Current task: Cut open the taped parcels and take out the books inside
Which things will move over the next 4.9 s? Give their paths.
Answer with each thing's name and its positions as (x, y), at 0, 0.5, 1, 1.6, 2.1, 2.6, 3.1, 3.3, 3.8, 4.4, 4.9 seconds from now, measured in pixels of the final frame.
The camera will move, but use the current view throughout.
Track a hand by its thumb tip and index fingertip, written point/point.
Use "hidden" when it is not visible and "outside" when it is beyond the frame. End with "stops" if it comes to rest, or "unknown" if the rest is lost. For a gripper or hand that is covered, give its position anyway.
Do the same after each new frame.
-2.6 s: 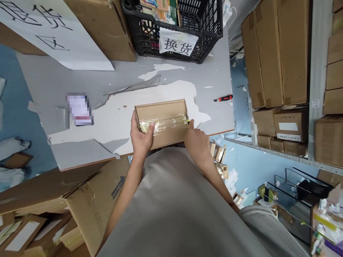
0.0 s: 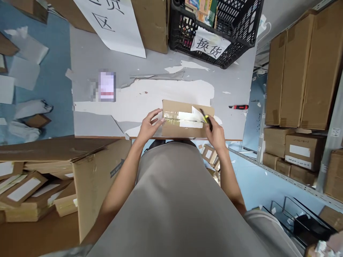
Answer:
taped cardboard box with torn white label: (186, 119) (186, 120) (187, 120) (185, 120) (173, 123) (170, 120) (192, 116) (189, 119) (183, 121) stops
yellow and black utility knife: (207, 120) (175, 120) (177, 120) (219, 123) (212, 127) (204, 126) (222, 114) (215, 117) (201, 122) (168, 130) (165, 131)
left hand: (164, 119)/(162, 111) (167, 123)/(165, 113) (166, 122)/(164, 114) (165, 121)/(161, 113) (150, 119)/(145, 112) (143, 118)/(138, 113) (168, 119)/(168, 116) (169, 119)/(167, 117) (166, 109)/(165, 104) stops
right hand: (207, 124)/(205, 116) (178, 122)/(174, 118) (184, 120)/(179, 120) (227, 124)/(219, 123) (207, 123)/(208, 128) (200, 121)/(202, 128) (215, 116)/(217, 121) (210, 118)/(211, 117) (196, 128)/(197, 118) (169, 139)/(171, 127) (172, 146)/(172, 133)

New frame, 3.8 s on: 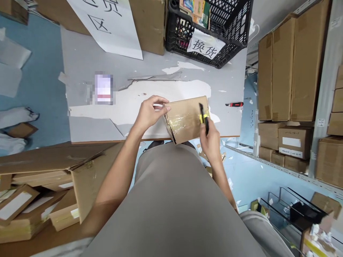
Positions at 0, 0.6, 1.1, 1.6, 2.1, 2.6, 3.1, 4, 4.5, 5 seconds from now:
taped cardboard box with torn white label: (186, 119) (188, 120) (188, 120) (184, 121) (186, 119) (180, 119) (183, 118) (187, 115) (196, 113) (203, 112)
yellow and black utility knife: (204, 119) (172, 129) (170, 130) (217, 125) (212, 125) (208, 122) (209, 127) (217, 126) stops
pink and white book: hidden hidden hidden hidden hidden hidden hidden hidden (178, 119) (186, 116)
left hand: (170, 109)/(168, 103) (169, 111)/(169, 106) (169, 110)/(168, 105) (163, 116)/(156, 107) (175, 113)/(161, 104) (173, 113)/(161, 105) (173, 111)/(164, 106) (173, 105)/(162, 100) (144, 105)/(151, 110) (175, 122)/(173, 116)
right hand: (201, 124)/(200, 115) (174, 137)/(175, 126) (178, 144)/(176, 132) (215, 128)/(212, 125) (215, 128)/(211, 125) (213, 125)/(209, 121) (215, 132)/(210, 128) (218, 112)/(222, 105) (215, 108)/(221, 100) (231, 109)/(230, 105)

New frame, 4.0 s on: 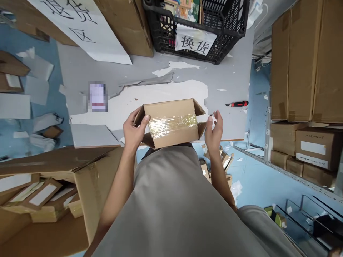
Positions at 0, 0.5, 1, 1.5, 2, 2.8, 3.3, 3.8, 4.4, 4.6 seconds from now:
taped cardboard box with torn white label: (170, 124) (183, 119) (194, 117) (187, 119) (167, 113) (180, 118) stops
pink and white book: hidden (165, 125) (177, 122) (172, 122) (150, 116) (182, 123) (192, 119) stops
white foam wrapping sheet: hidden hidden (194, 127) (192, 127) (170, 121) (168, 118) (177, 118) (182, 120) stops
left hand: (151, 115)/(143, 108) (127, 114)/(141, 116) (164, 129)/(165, 120) (160, 140)/(163, 121) (144, 134)/(141, 118) (160, 120)/(155, 110) (167, 117)/(166, 100) (175, 141)/(178, 104) (176, 135)/(180, 97) (176, 136)/(177, 98)
right hand: (207, 118)/(214, 109) (204, 114)/(213, 104) (225, 113)/(227, 107) (222, 114)/(223, 107) unknown

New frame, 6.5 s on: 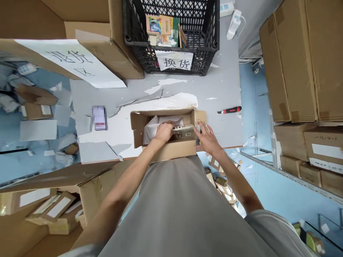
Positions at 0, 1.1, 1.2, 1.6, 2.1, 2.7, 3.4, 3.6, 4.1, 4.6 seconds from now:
taped cardboard box with torn white label: (167, 132) (159, 140) stops
pink and white book: (182, 131) (139, 140) (135, 138) (117, 137) (110, 145) (107, 121) (131, 136) (126, 129) (120, 161) (131, 146)
left hand: (172, 132)/(173, 128) (105, 148)/(118, 129) (104, 145)/(129, 132) (112, 157)/(125, 142) (90, 155)/(116, 136) (122, 156)/(127, 139) (106, 157)/(126, 136) (103, 158)/(117, 136) (93, 153)/(95, 144) (94, 147)/(114, 134)
right hand: (195, 147)/(192, 126) (150, 143)/(164, 121) (146, 145)/(165, 121) (125, 148)/(139, 126) (116, 160)/(129, 138) (106, 159)/(125, 129) (145, 142)/(151, 127) (144, 146)/(150, 130) (146, 149)/(138, 140) (153, 138)/(156, 127)

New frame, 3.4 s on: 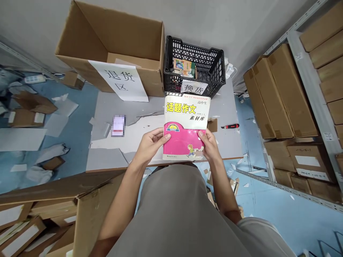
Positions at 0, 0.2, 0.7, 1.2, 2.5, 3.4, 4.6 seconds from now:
pink and white book: (185, 127) (185, 121) (179, 144) (183, 136) (186, 125) (170, 125) (182, 69)
left hand: (174, 137)/(174, 130) (172, 138)/(170, 129) (163, 135)/(162, 130) (162, 132)/(166, 128) (176, 141)/(178, 122) (171, 124)/(171, 117) (170, 101)/(167, 103)
right hand: (198, 131)/(191, 125) (197, 133)/(193, 126) (194, 137)/(191, 129) (201, 129)/(197, 124) (181, 130)/(185, 127) (178, 133)/(173, 127) (203, 102)/(199, 103)

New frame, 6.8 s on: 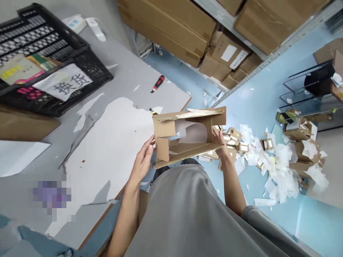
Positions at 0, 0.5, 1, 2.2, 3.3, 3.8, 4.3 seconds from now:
taped cardboard box with torn white label: (189, 136) (266, 138) (269, 142) hidden hidden hidden hidden
white foam wrapping sheet: (192, 132) (266, 140) hidden hidden hidden hidden hidden
left hand: (153, 145)/(155, 134) (248, 132)/(242, 129) (241, 150)/(238, 150) outside outside outside unknown

